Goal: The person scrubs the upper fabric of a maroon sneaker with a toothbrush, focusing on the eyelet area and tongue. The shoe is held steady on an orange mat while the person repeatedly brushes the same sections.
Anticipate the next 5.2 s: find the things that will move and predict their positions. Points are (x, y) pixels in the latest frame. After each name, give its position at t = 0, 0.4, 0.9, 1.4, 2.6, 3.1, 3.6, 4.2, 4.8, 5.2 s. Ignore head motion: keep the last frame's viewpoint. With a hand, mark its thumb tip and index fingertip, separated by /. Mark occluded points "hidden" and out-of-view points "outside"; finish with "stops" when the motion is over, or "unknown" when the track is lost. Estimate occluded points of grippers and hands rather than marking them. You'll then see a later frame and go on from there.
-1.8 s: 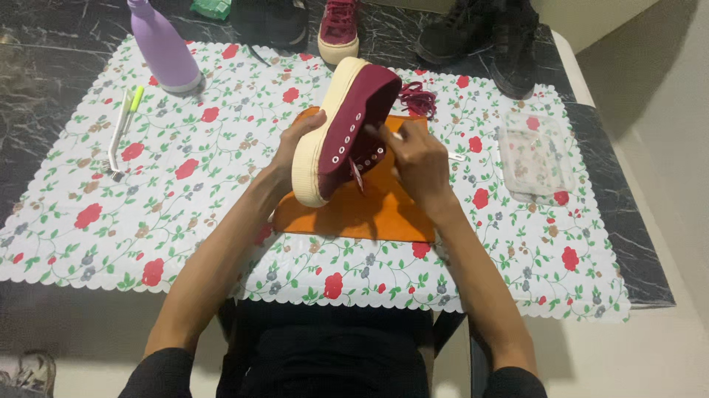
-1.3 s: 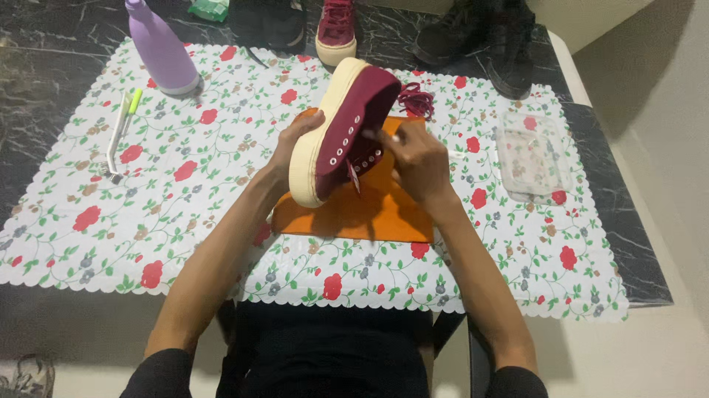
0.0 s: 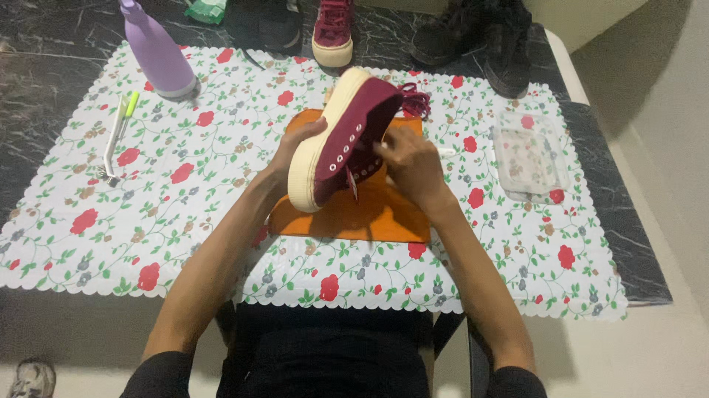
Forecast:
unlaced maroon sneaker: (342, 137) (342, 142) (344, 149) (345, 148) (340, 151) (340, 149) (342, 145) (339, 141) (337, 155) (345, 129)
white toothbrush: (410, 148) (423, 132) (433, 129) (432, 130) (433, 124) (435, 125) (423, 138) (397, 161) (424, 120) (417, 132)
left hand: (326, 120)/(345, 133) (325, 124)/(343, 137) (330, 127)/(344, 142) (328, 128)/(341, 141) (328, 128)/(342, 141) (328, 128)/(340, 142) (328, 120)/(345, 131) (323, 122)/(340, 134) (320, 128)/(338, 141) (318, 137)/(333, 146)
right hand: (393, 151)/(382, 148) (408, 138)/(390, 127) (407, 127)/(397, 116) (406, 121)/(398, 117) (399, 115)/(396, 119) (405, 111)/(404, 115) (404, 126)/(401, 128) (381, 163)/(372, 147) (380, 135)/(397, 104) (397, 133)/(402, 145)

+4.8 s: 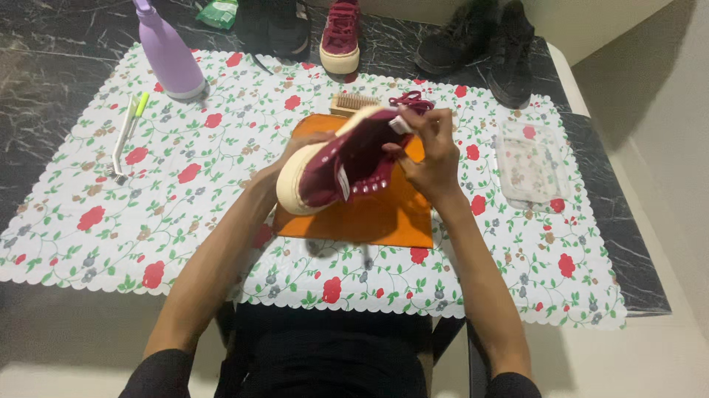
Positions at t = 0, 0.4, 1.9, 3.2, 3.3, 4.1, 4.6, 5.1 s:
unlaced maroon sneaker: (343, 159) (352, 134) (374, 168) (364, 168) (359, 162) (366, 174) stops
white toothbrush: (430, 127) (422, 139) (439, 126) (431, 135) (433, 134) (431, 134) (422, 142) (430, 136)
left hand: (327, 132)/(344, 146) (325, 141)/(339, 151) (359, 147)/(374, 141) (354, 146)/(369, 140) (348, 140)/(369, 140) (358, 149)/(371, 142) stops
right hand: (387, 141)/(404, 111) (403, 139)/(408, 151) (421, 115)/(422, 132) (419, 120)/(418, 120) (422, 119)/(419, 120) (418, 120)/(416, 119) (404, 130)/(405, 128) (415, 122)/(415, 121)

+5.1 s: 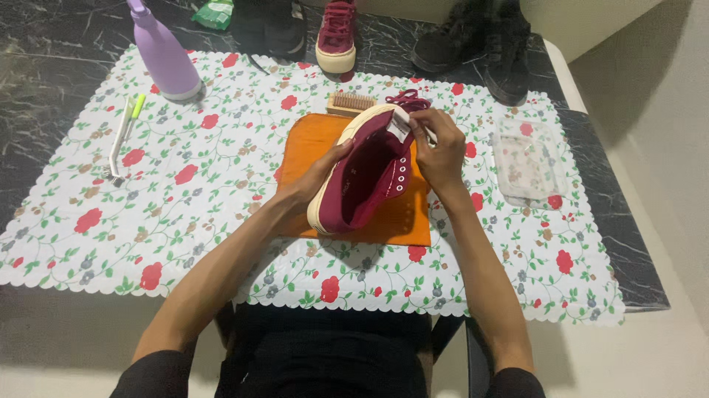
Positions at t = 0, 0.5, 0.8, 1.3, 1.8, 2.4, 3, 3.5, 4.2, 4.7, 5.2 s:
unlaced maroon sneaker: (361, 169) (356, 165) (359, 167) (358, 166) (358, 165) (353, 161) (350, 161) (350, 160) (353, 164) (355, 168) (356, 170)
white toothbrush: (427, 133) (417, 143) (420, 140) (426, 134) (426, 135) (428, 133) (423, 136) (425, 137) stops
left hand: (354, 150)/(363, 141) (352, 144)/(360, 133) (351, 144)/(361, 133) (352, 149)/(362, 135) (345, 143)/(356, 134) (343, 144)/(354, 133) (337, 148)/(351, 135) (336, 146)/(347, 134) (341, 153)/(357, 143) (344, 149)/(359, 139) (345, 155)/(358, 145)
right hand: (412, 119)/(412, 118) (399, 130)/(397, 127) (405, 125)/(403, 124) (406, 123)/(404, 124) (411, 120)/(410, 120) (409, 122)/(407, 122) (405, 128)/(403, 129) (412, 121)/(410, 124) stops

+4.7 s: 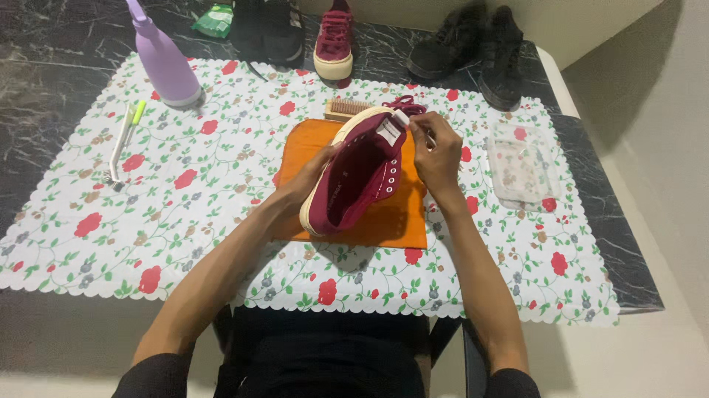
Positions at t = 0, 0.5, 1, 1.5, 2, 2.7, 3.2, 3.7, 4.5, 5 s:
white toothbrush: (425, 135) (423, 137) (417, 145) (422, 148) (412, 147) (423, 137) (425, 136) (415, 141) (424, 139) (431, 139)
left hand: (341, 152)/(356, 143) (342, 159)/(355, 150) (345, 157)/(356, 146) (341, 148)/(352, 141) (346, 148)/(358, 137) (345, 148)/(355, 140) (349, 143)/(354, 138) (349, 144)/(359, 139) (347, 135)/(348, 125) (346, 136)/(356, 132)
right hand: (410, 122)/(407, 124) (407, 123)/(405, 123) (397, 131)/(396, 130) (397, 143)/(397, 142) (390, 143)/(389, 139) (392, 141)/(391, 138) (391, 141)/(393, 143) (392, 143)/(387, 146) (396, 138)/(393, 141) (397, 143)/(396, 145)

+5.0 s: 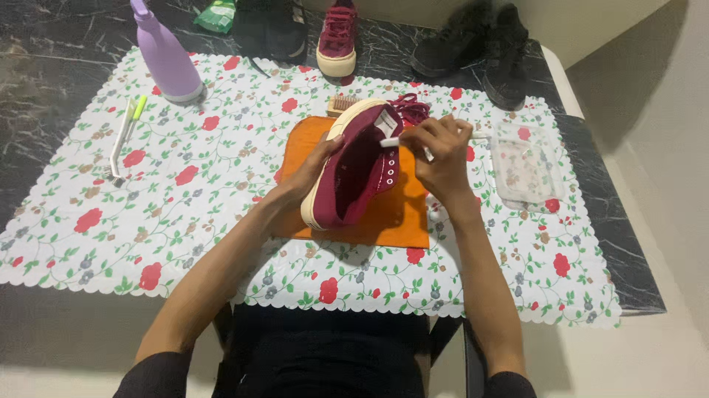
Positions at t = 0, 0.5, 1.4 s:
left hand: (350, 134)/(359, 130) (343, 140)/(352, 139) (348, 150)/(358, 141)
right hand: (400, 142)/(399, 143) (395, 149)/(394, 151) (416, 138)/(417, 142)

